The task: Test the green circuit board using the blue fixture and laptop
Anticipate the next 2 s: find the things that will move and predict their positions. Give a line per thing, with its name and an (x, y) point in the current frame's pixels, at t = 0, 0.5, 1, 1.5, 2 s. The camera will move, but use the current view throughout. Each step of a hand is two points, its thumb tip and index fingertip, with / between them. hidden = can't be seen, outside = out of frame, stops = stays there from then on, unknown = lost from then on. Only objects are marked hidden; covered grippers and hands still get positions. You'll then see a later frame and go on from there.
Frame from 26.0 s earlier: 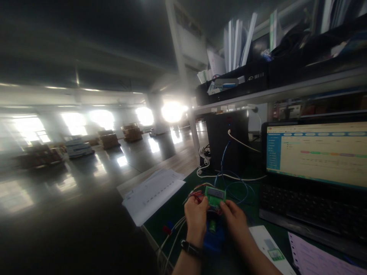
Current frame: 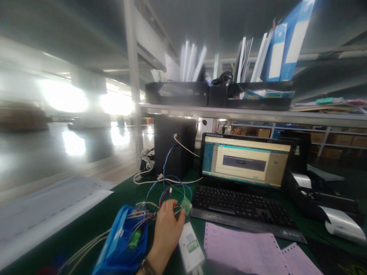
left hand: (182, 209)/(177, 204) (186, 214)/(179, 198) (188, 222)/(180, 203) (166, 205)/(169, 197) (189, 219)/(188, 209)

